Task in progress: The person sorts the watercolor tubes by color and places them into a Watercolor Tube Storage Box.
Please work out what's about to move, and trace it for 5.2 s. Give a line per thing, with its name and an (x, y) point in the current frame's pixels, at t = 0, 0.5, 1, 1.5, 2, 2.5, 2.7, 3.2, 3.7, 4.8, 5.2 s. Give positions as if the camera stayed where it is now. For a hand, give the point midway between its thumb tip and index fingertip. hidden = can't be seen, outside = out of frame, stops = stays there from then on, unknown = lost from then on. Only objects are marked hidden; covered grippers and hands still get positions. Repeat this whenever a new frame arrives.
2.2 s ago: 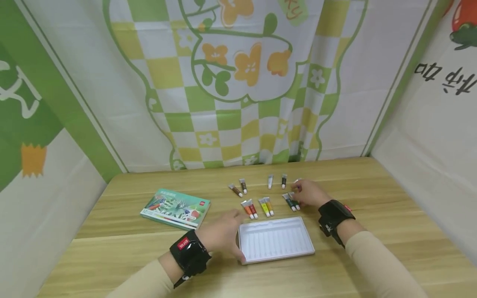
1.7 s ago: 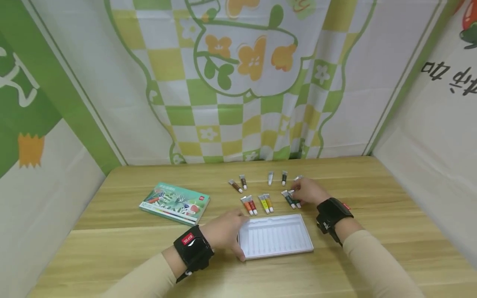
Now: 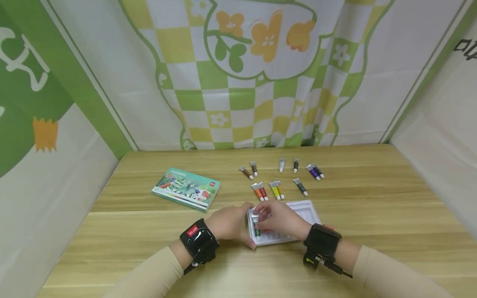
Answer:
dark green paint tube: (300, 186) (300, 186) (300, 186) (302, 187) (303, 188) (304, 189) (304, 188) (294, 192) (279, 208) (262, 228) (262, 228)
right hand: (249, 220) (250, 227) (249, 228) (271, 194) (290, 181) (290, 183) (291, 182) (282, 185) (269, 200) (254, 222) (254, 223)

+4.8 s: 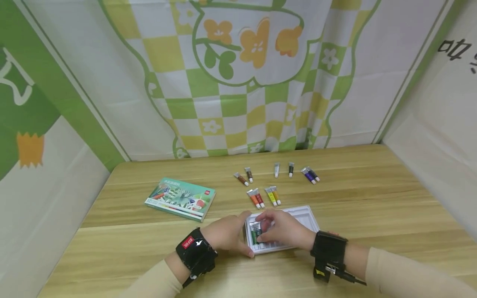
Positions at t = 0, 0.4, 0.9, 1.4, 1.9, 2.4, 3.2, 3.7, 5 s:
right hand: (250, 229) (251, 230) (253, 234) (253, 235) (254, 234) (263, 213) (302, 166) (303, 170) (294, 172)

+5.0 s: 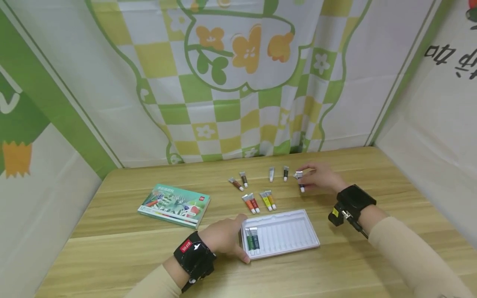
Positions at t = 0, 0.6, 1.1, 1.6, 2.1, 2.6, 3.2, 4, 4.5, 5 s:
dark blue paint tube: (300, 182) (275, 218) (262, 234) (262, 238) stops
right hand: (290, 176) (263, 209) (253, 223) (252, 230) (249, 232) (250, 234) (252, 239) (259, 223) (279, 186) (289, 174)

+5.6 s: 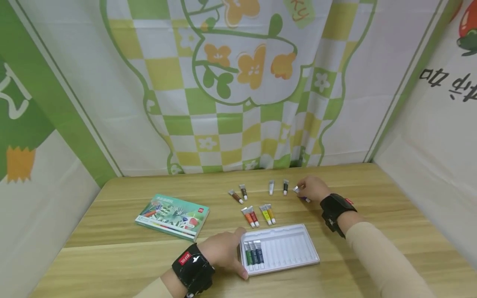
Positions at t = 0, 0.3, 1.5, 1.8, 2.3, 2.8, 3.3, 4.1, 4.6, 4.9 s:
purple paint tube: (302, 195) (302, 194) (297, 205) (289, 217) (270, 245) (265, 251) stops
right hand: (290, 189) (290, 190) (283, 199) (275, 209) (258, 237) (255, 244) (256, 245) (257, 253) (257, 243) (265, 209)

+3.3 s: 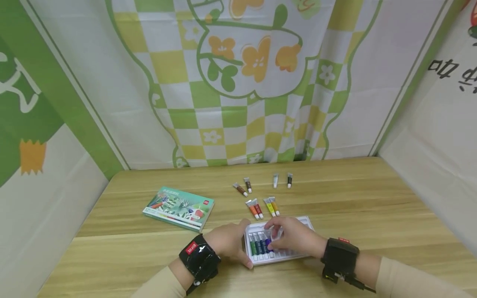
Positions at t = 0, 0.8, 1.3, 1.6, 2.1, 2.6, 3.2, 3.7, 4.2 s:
black paint tube: (289, 180) (289, 180) (289, 180) (289, 180) (288, 182) (288, 182) (289, 185) (286, 194) (278, 224)
right hand: (260, 237) (261, 245) (261, 235) (269, 202) (280, 174) (278, 176) (278, 179) (274, 188) (265, 217)

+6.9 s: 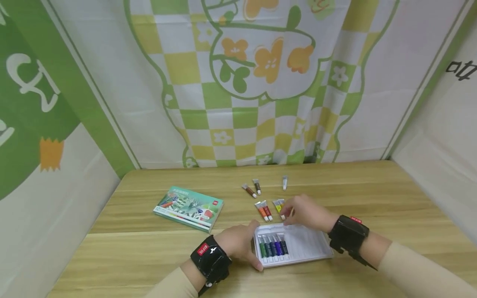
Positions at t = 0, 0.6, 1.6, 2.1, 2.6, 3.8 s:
white paint tube: (285, 183) (286, 184) (285, 184) (287, 180) (286, 195) (289, 242)
right hand: (275, 218) (277, 184) (277, 179) (277, 174) (276, 188) (277, 236)

